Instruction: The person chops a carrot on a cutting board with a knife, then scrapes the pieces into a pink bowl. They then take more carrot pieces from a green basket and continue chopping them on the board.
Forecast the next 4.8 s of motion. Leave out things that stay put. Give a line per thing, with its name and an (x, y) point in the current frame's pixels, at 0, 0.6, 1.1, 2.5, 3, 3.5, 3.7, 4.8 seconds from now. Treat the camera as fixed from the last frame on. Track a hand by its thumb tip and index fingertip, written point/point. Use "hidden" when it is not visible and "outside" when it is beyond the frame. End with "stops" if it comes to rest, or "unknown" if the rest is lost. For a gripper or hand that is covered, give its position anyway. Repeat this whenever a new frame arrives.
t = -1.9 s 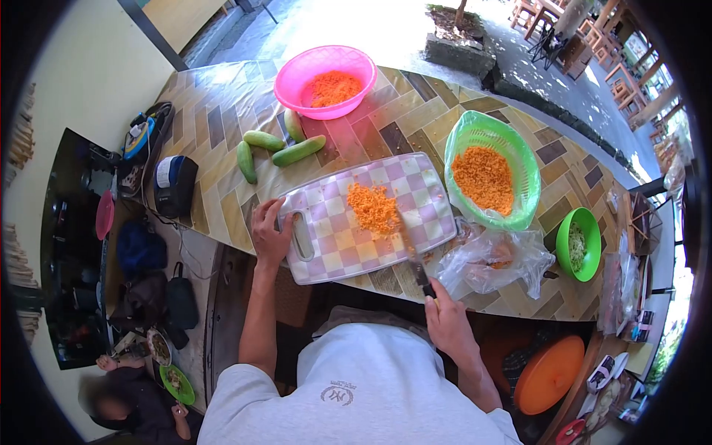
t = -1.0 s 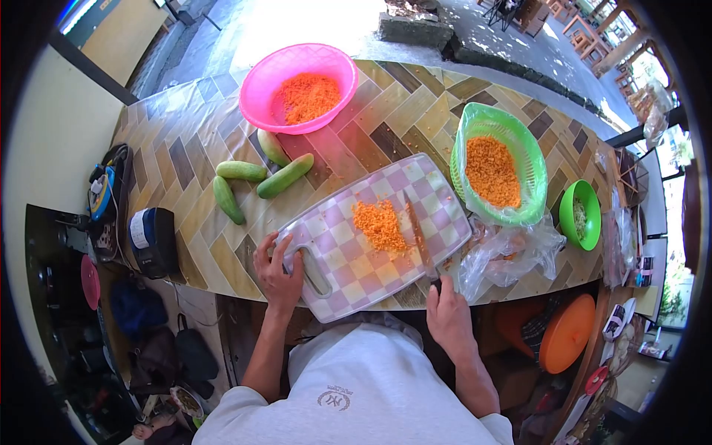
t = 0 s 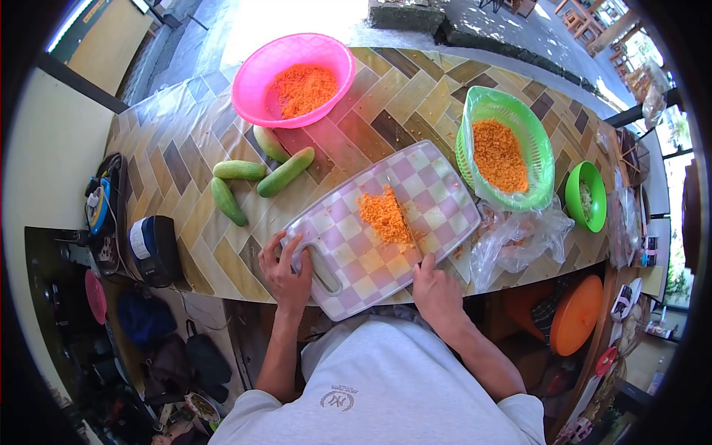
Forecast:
right hand: (416, 271)/(429, 268) (412, 263)/(425, 262) (413, 261)/(426, 261) (410, 256)/(425, 253) (407, 254)/(420, 252) (405, 262)/(417, 262) stops

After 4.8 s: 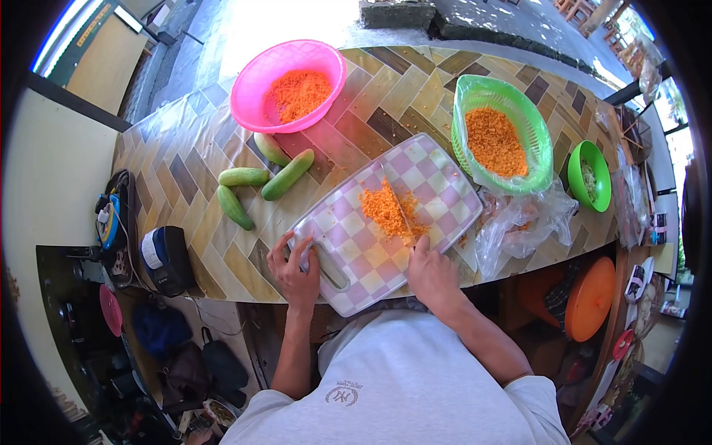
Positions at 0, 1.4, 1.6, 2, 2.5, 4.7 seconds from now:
kitchen knife with black handle: (404, 216) (401, 216) (399, 216) (397, 217) (397, 214) (389, 214)
right hand: (411, 253)/(423, 254) (407, 255)/(420, 256) (406, 252)/(419, 253) (406, 253)/(419, 253) (404, 251)/(417, 252) (396, 249)/(408, 250)

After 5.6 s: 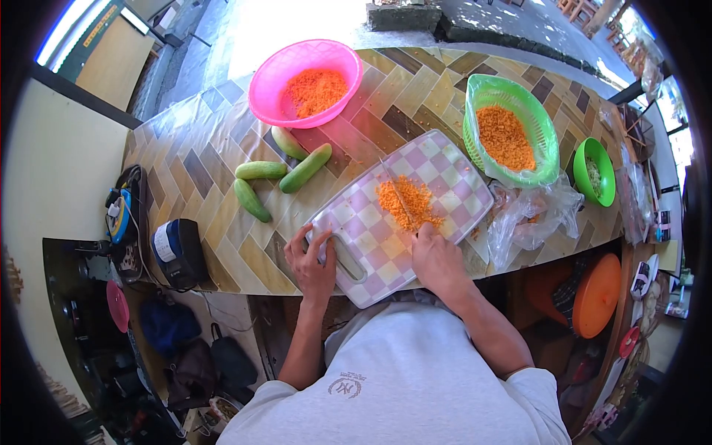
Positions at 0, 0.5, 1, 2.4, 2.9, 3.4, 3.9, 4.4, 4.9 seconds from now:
kitchen knife with black handle: (405, 207) (408, 208) (412, 208) (421, 197) (423, 200) (420, 209) (418, 214) (416, 208) (419, 202)
right hand: (416, 241)/(426, 239) (418, 236)/(430, 235) (423, 240)/(436, 240) (440, 224)/(451, 218) (440, 228)/(451, 221) (431, 241)/(446, 238) (426, 247)/(439, 245) (431, 238)/(446, 234) (437, 233)/(450, 225)

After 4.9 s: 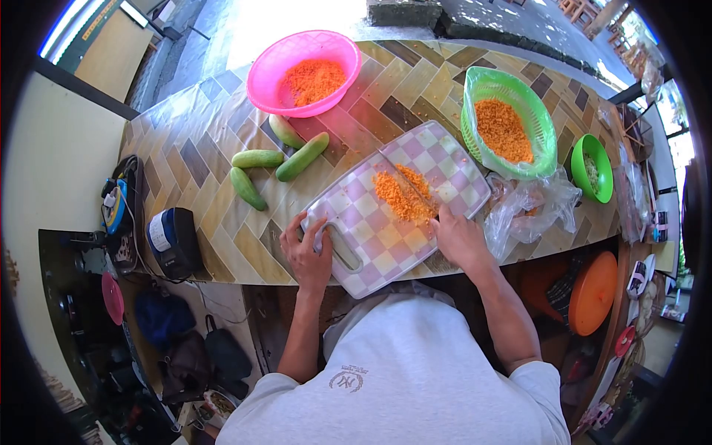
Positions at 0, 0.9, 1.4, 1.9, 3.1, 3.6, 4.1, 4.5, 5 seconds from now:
kitchen knife with black handle: (416, 191) (420, 201) (414, 204) (409, 204) (426, 208) (429, 202) (429, 195) (414, 201) (408, 200)
right hand: (434, 223)/(447, 216) (433, 229)/(447, 224) (423, 232)/(437, 231) (416, 240)/(430, 240) (442, 239)/(455, 236) (444, 231)/(456, 225) (447, 228)/(459, 224) (425, 236)/(438, 237) (417, 234)/(431, 237)

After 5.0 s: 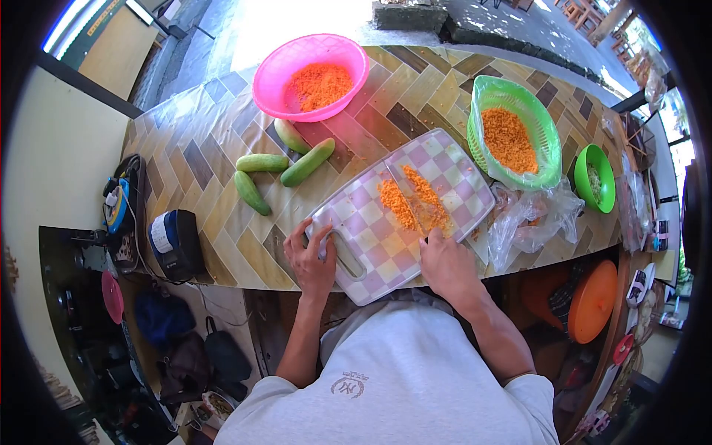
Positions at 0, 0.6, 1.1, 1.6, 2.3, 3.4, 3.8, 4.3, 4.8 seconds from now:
kitchen knife with black handle: (414, 209) (409, 209) (402, 211) (405, 204) (407, 208) (410, 199) (410, 197) (409, 195) (417, 195)
right hand: (422, 243)/(435, 246) (413, 240)/(426, 244) (404, 244)/(419, 245) (413, 241)/(426, 245) (413, 240)/(428, 243) (424, 227)/(438, 229) (424, 227)/(439, 224) (427, 226)/(441, 223) (434, 221)/(447, 218)

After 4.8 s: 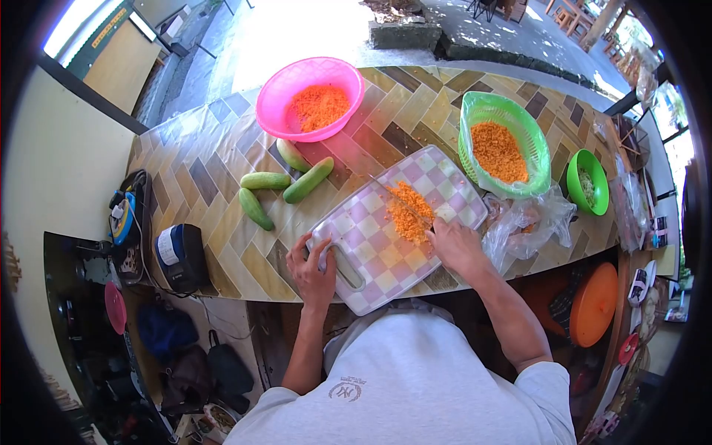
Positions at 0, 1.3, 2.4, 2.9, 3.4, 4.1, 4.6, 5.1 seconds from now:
kitchen knife with black handle: (412, 208) (398, 220) (396, 217) (395, 222) (392, 216) (389, 225) (390, 221) (408, 216)
right hand: (428, 232)/(441, 230) (406, 249)/(420, 253) (399, 246)/(414, 251) (398, 244)/(413, 250) (395, 243)/(407, 250) (391, 246)/(403, 253) (391, 246)/(406, 252) (416, 246)/(423, 252)

